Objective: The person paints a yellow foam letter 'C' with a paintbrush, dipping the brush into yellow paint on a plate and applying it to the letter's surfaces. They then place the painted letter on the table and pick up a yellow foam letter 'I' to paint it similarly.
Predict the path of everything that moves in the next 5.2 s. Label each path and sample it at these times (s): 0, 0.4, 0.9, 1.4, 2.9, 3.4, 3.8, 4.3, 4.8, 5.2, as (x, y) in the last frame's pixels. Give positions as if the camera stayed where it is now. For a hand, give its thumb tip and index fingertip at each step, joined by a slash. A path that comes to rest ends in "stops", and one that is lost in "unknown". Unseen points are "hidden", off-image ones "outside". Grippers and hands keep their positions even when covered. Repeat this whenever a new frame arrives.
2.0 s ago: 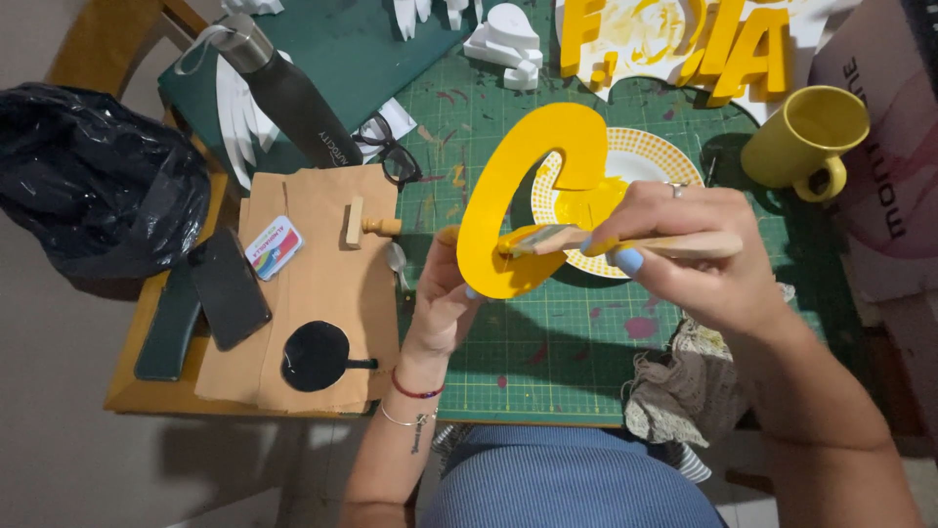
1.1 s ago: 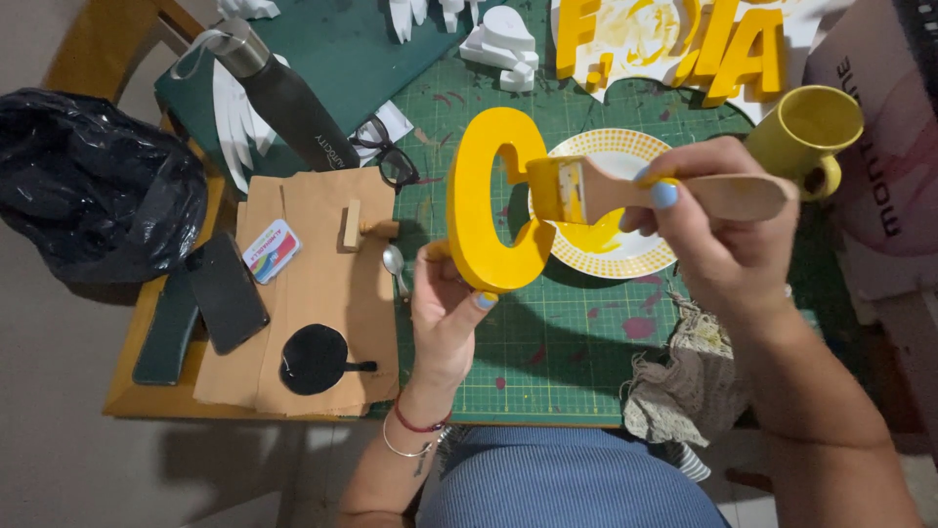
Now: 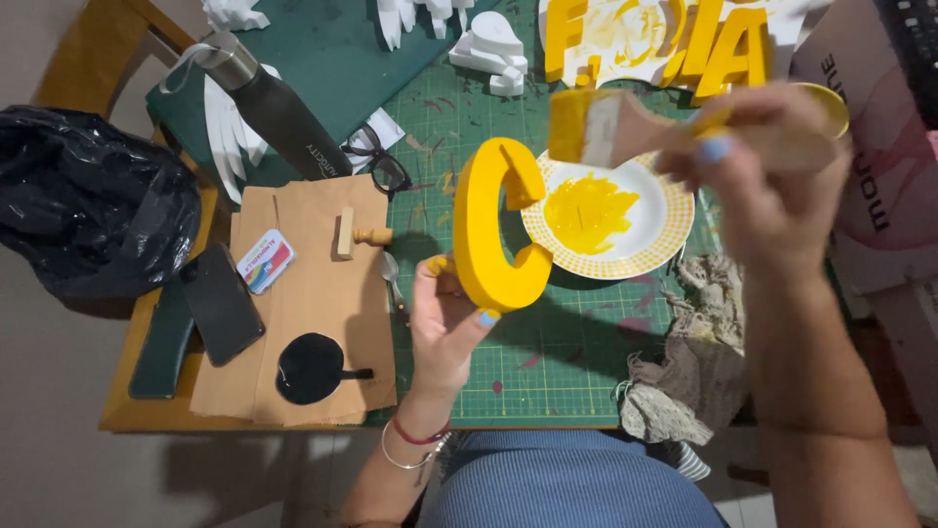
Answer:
yellow foam letter C: (479, 223) (496, 239) (491, 238) (506, 245) (423, 209) (412, 200) (404, 199) (409, 199) (394, 250) (399, 256)
wooden-handled flat paintbrush: (674, 138) (647, 138) (687, 104) (623, 134) (631, 136) (594, 196) (604, 234) (547, 294) (684, 205) (627, 231)
left hand: (492, 309)/(460, 259) (476, 322)/(460, 267) (466, 317)/(457, 262) (476, 322)/(471, 267) (384, 294)/(403, 265) (386, 297)/(400, 268) (380, 298)/(395, 264) (388, 290)/(396, 264) (361, 327)/(382, 271) (376, 340)/(386, 276)
right hand: (706, 135)/(702, 120) (700, 83)/(664, 101) (742, 52)/(704, 65) (656, 89)/(631, 113) (683, 115)/(657, 110) (615, 202)/(598, 209) (626, 240)/(604, 244) (581, 339)/(547, 308) (728, 215)/(695, 195) (673, 253)/(629, 228)

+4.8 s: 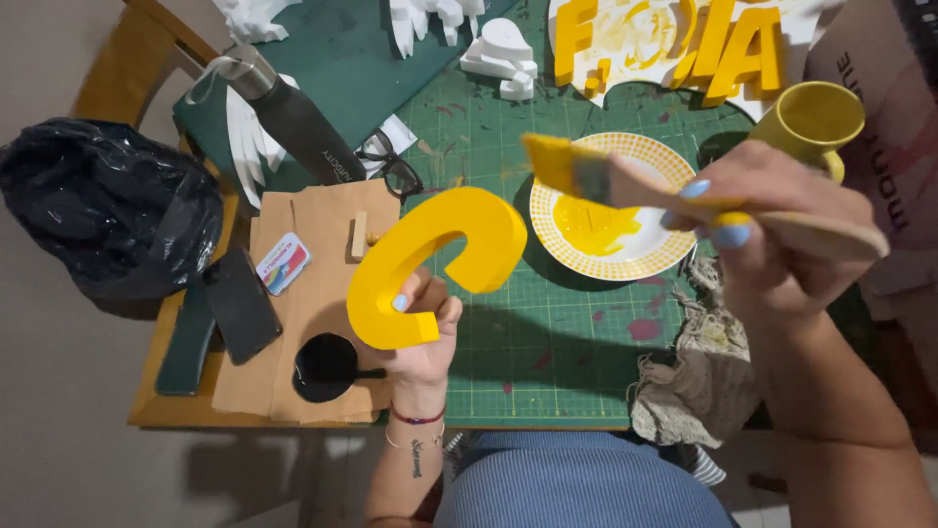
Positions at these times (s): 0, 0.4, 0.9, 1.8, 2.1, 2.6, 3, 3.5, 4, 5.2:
yellow foam letter C: (402, 251) (406, 256) (401, 248) (384, 223) (378, 216) (401, 203) (410, 202) (406, 200) (411, 199) (417, 205)
wooden-handled flat paintbrush: (682, 202) (624, 228) (685, 198) (644, 207) (671, 195) (657, 251) (649, 252) (660, 240) (622, 258) (679, 173)
left hand: (370, 326)/(390, 271) (385, 339)/(394, 276) (378, 330)/(385, 266) (361, 316)/(370, 259) (368, 311)/(374, 261) (410, 314)/(413, 266) (425, 307)/(423, 263) (432, 308)/(425, 261) (434, 309)/(424, 259) (446, 306)/(421, 251)
right hand: (725, 212)/(693, 193) (669, 250)/(627, 226) (729, 206)/(692, 184) (688, 211)/(653, 202) (712, 202)/(682, 185) (680, 293)/(707, 288) (659, 302)/(703, 296) (676, 288)/(719, 279) (636, 315)/(674, 301) (709, 200)/(736, 173)

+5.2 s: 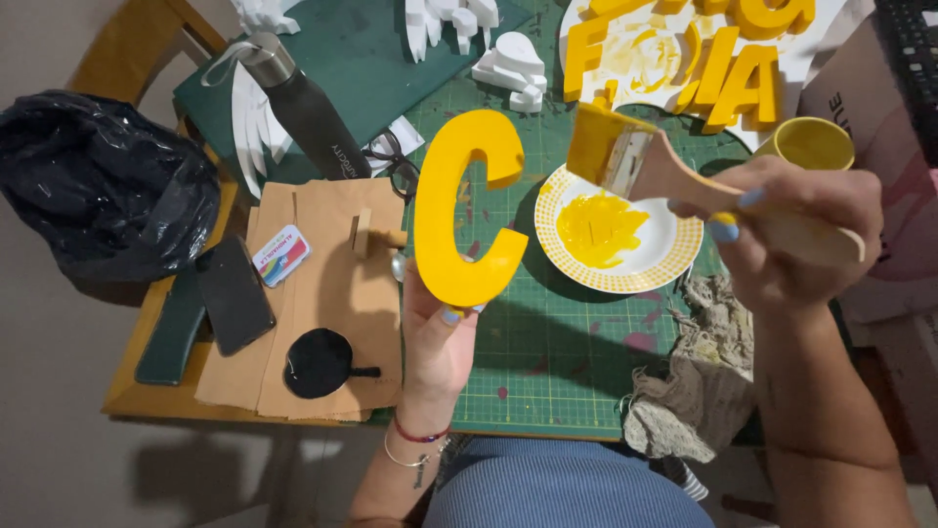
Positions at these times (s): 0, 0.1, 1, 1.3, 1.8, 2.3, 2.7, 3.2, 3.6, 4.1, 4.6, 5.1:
yellow foam letter C: (437, 205) (443, 209) (452, 213) (447, 213) (437, 210) (411, 206) (408, 209) (418, 209) (433, 208) (458, 205) stops
wooden-handled flat paintbrush: (701, 191) (704, 205) (711, 233) (694, 258) (681, 272) (599, 371) (573, 487) (621, 392) (674, 295) (699, 261) (688, 259) (682, 263)
left hand: (459, 307)/(435, 251) (468, 309)/(438, 261) (484, 315)/(446, 277) (481, 312)/(445, 276) (472, 306)/(436, 276) (448, 295)/(417, 263) (447, 294)/(410, 270) (455, 297)/(419, 262) (469, 299)/(432, 263) (488, 301)/(450, 267) stops
right hand: (728, 218)/(755, 195) (730, 230)/(757, 201) (731, 268)/(760, 257) (700, 302)/(733, 285) (676, 321)/(701, 310) (592, 434)/(596, 408) (646, 502)/(631, 488) (648, 455)/(610, 409) (728, 354)/(697, 316) (706, 298)/(765, 278) (688, 293)/(738, 281) (684, 299)/(727, 288)

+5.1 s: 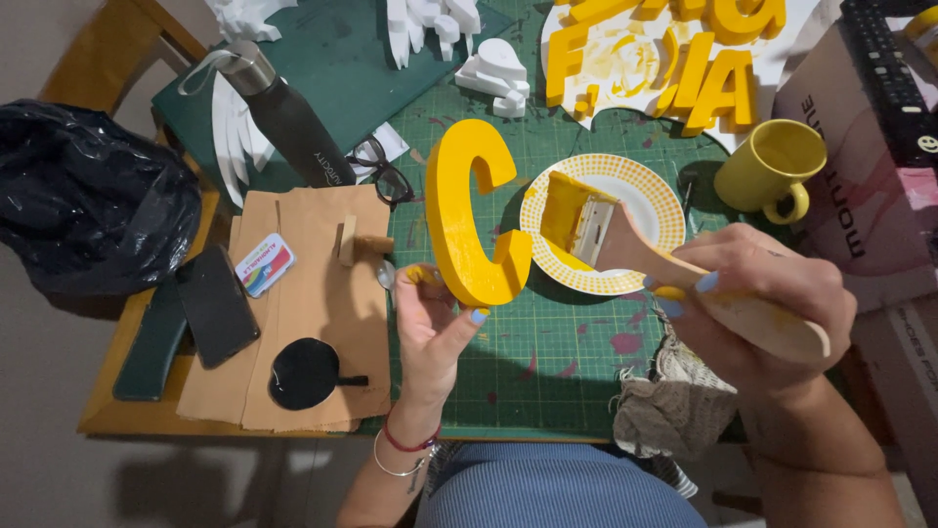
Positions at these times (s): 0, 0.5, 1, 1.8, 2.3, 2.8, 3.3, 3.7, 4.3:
yellow foam letter C: (448, 214) (451, 213) (461, 215) (483, 224) (475, 221) (480, 223) (501, 234) (501, 232) (515, 238)
wooden-handled flat paintbrush: (667, 268) (666, 274) (653, 274) (616, 263) (634, 260) (618, 268) (606, 251) (625, 251) (591, 257)
left hand: (480, 309)/(441, 275) (481, 310)/(443, 277) (485, 311)/(446, 276) (505, 323)/(462, 293) (500, 321)/(457, 285) (504, 324)/(462, 293) (520, 332)/(477, 300) (520, 330)/(480, 298) (537, 337)/(493, 303)
right hand: (670, 304)/(711, 292) (669, 305)/(707, 297) (652, 304)/(683, 302) (613, 290)/(646, 261) (634, 290)/(672, 264) (621, 296)/(649, 274) (597, 273)/(626, 255) (620, 274)/(651, 255) (581, 272)/(591, 260)

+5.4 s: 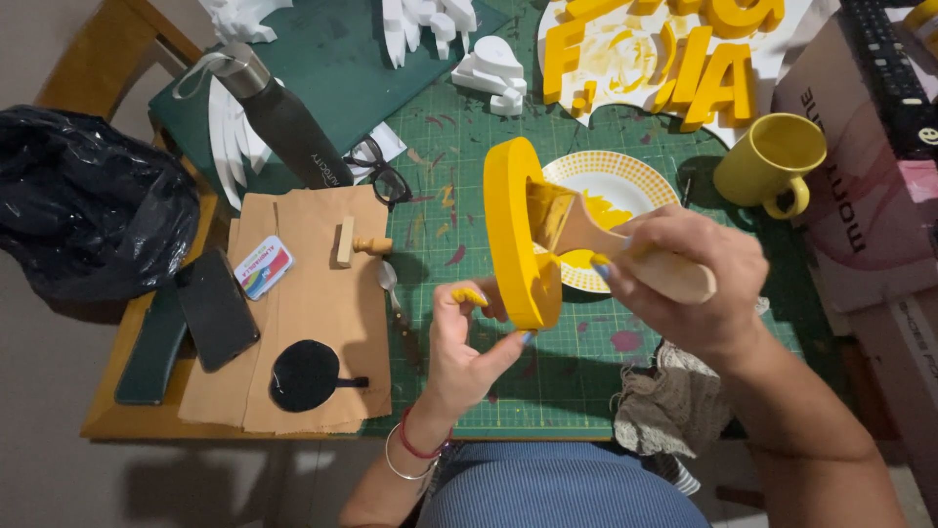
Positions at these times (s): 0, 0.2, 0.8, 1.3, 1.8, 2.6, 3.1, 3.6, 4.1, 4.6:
yellow foam letter C: (506, 235) (499, 233) (505, 236) (498, 238) (489, 258) (488, 260) (476, 243) (468, 231) (476, 237) (466, 229)
wooden-handled flat paintbrush: (613, 245) (632, 244) (629, 241) (725, 178) (735, 126) (684, 145) (706, 132) (688, 153) (557, 217) (577, 249)
left hand: (525, 333)/(484, 302) (524, 331)/(483, 302) (525, 335)/(484, 303) (498, 334)/(464, 289) (456, 330)/(451, 277) (455, 330)/(450, 276) (453, 321)/(444, 269) (466, 320)/(439, 272) (483, 331)/(446, 279) (476, 324)/(440, 279)
right hand: (605, 269)/(637, 243) (625, 270)/(657, 241) (630, 262)/(666, 224) (756, 189)/(788, 155) (796, 91)/(773, 76) (729, 107)/(711, 103) (751, 94)/(729, 83) (722, 153)/(706, 138) (566, 240)/(555, 233) (588, 269)/(575, 251)

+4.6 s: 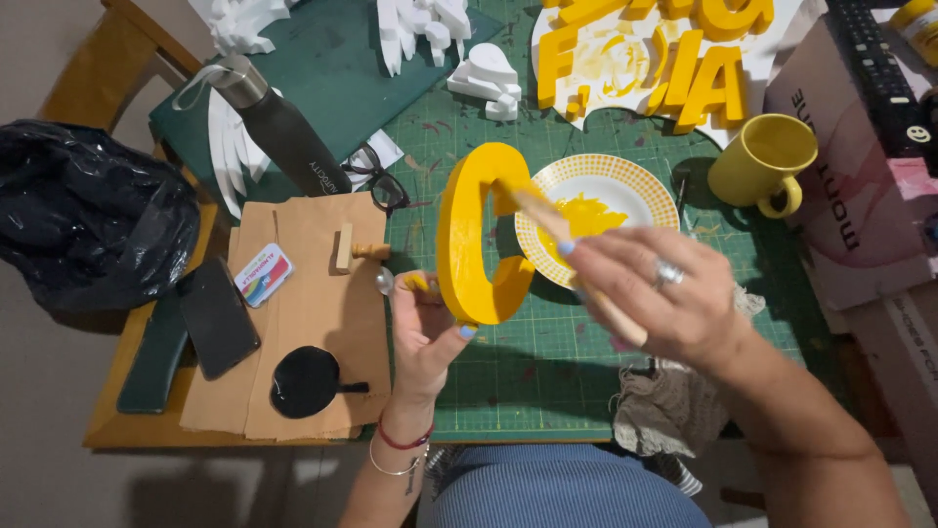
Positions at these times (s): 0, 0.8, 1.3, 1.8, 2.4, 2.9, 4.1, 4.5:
yellow foam letter C: (460, 235) (417, 199) (400, 197) (414, 201) (412, 191) (393, 148) (417, 154) (406, 147)
wooden-handled flat paintbrush: (569, 252) (535, 384) (525, 330) (514, 337) (525, 337) (554, 358) (542, 307) (547, 340)
left hand: (472, 329)/(436, 285) (447, 300)/(413, 258) (444, 292)/(402, 260) (463, 295)/(420, 265) (464, 289)/(421, 260) (444, 252)/(402, 219) (457, 255)/(421, 217) (446, 240)/(408, 211)
right hand: (580, 272)/(566, 255) (570, 426)/(540, 397) (532, 365)/(524, 338) (520, 376)/(513, 348) (532, 382)/(524, 353) (561, 403)/(553, 371) (546, 344)/(535, 315) (572, 372)/(551, 343)

